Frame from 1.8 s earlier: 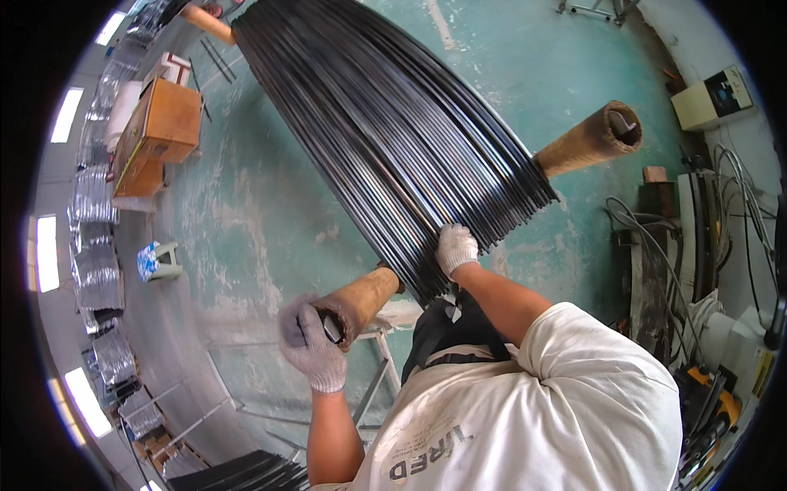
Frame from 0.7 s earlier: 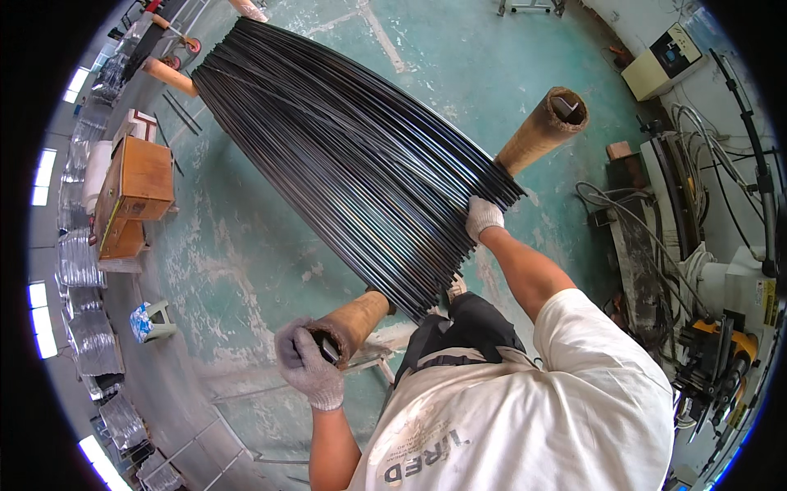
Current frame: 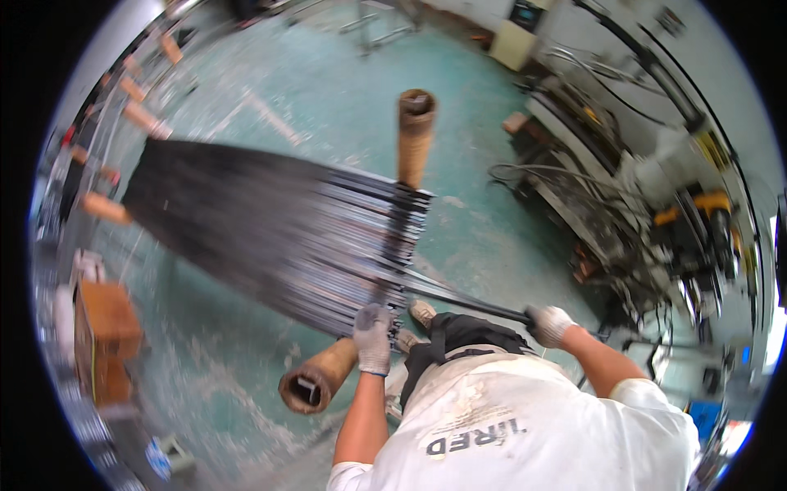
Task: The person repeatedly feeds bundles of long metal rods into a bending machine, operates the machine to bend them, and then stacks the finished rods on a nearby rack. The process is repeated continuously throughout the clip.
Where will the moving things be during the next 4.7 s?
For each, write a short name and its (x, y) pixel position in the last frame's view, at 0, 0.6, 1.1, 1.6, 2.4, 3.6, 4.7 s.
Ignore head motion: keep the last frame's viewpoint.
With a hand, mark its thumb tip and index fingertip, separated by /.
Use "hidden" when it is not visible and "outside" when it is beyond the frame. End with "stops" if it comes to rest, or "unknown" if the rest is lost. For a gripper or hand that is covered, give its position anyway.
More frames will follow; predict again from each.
bundle of long dark metal rods: (332, 261) (509, 277) (646, 225) (679, 212) (682, 226) (703, 257) (702, 238)
left hand: (380, 309)/(381, 310) (458, 229)/(460, 236) (637, 148)/(631, 139) (603, 74)/(609, 82) (646, 136)/(647, 144) (647, 143)/(648, 146) (575, 74)/(578, 76)
right hand: (531, 326)/(531, 321) (613, 332)/(614, 333) (655, 280)/(653, 273) (702, 280)/(698, 277) (698, 264)/(696, 265) (707, 279)/(700, 273) (644, 290)/(638, 291)

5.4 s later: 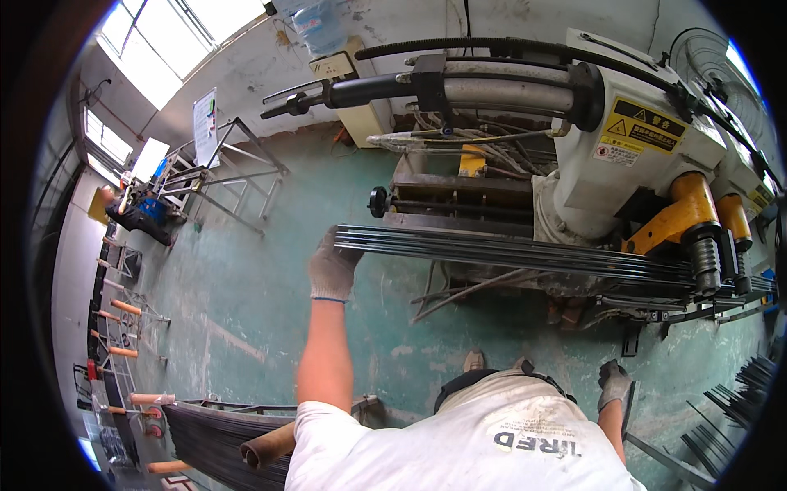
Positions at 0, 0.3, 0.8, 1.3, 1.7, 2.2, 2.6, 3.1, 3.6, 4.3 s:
bundle of long dark metal rods: (713, 277) (720, 276) (723, 280) (704, 285) (712, 287) (687, 309) (674, 310) (695, 274) (707, 268) (724, 281)
left hand: (328, 236)/(339, 225) (337, 231)/(341, 221) (335, 227)/(345, 223) (327, 231)/(337, 224) (313, 236)/(331, 229) (484, 289)/(492, 282) (508, 296)/(509, 288) (509, 259)/(517, 256) (521, 190)/(514, 182) (693, 92)/(672, 95)
right hand: (614, 359)/(608, 364) (608, 356)/(603, 359) (609, 365)/(605, 370) (603, 373)/(596, 380) (593, 354)/(587, 364) (622, 341)/(622, 345) (615, 349)/(612, 355) (695, 307)/(693, 304) (712, 265)/(703, 260) (716, 255)/(712, 250)

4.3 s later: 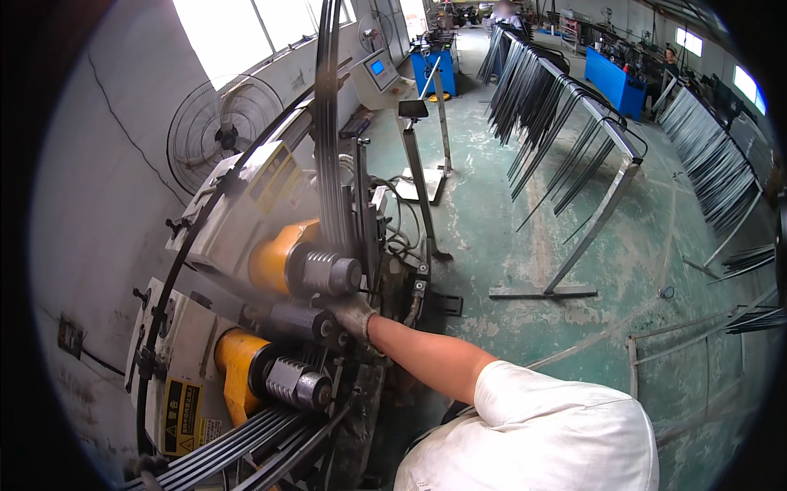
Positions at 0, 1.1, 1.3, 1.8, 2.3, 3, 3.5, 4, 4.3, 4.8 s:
bundle of long dark metal rods: (330, 325) (340, 330) (341, 331) (340, 332) (332, 331) (329, 338) (325, 341) (364, 357) (415, 407) (456, 427)
left hand: (136, 479)/(143, 460) (136, 328)/(121, 311) (136, 328)/(121, 310) (135, 332)/(118, 311) (152, 368)/(137, 343) (163, 382)/(144, 355) (165, 384)/(151, 359) (204, 458)/(199, 442) unknown
right hand: (315, 303)/(316, 295) (313, 302)/(310, 291) (314, 302)/(312, 292) (313, 305)/(313, 295) (328, 315)/(320, 313) (341, 317)/(326, 311) (345, 315)/(327, 305) (352, 301)/(341, 307) (375, 312)/(368, 304) (382, 370)/(371, 375)

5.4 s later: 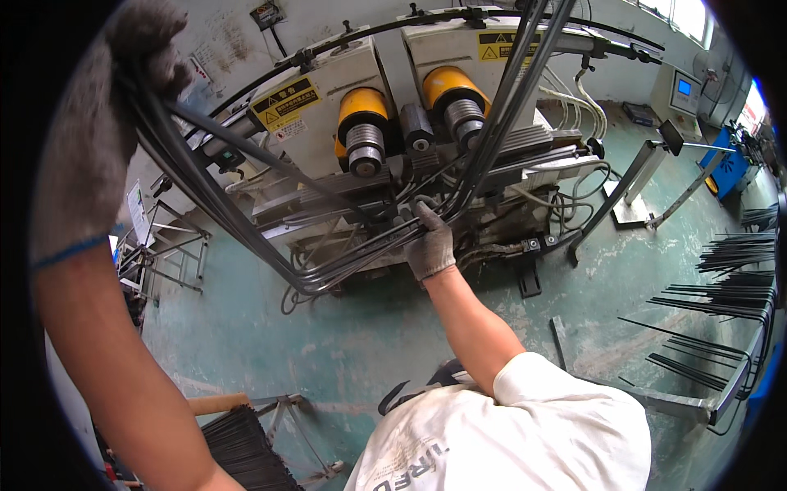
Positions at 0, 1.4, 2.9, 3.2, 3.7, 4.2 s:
left hand: (115, 61)/(166, 34) (82, 283)/(80, 265) unknown
right hand: (420, 206)/(421, 200) (438, 218)/(448, 211) unknown

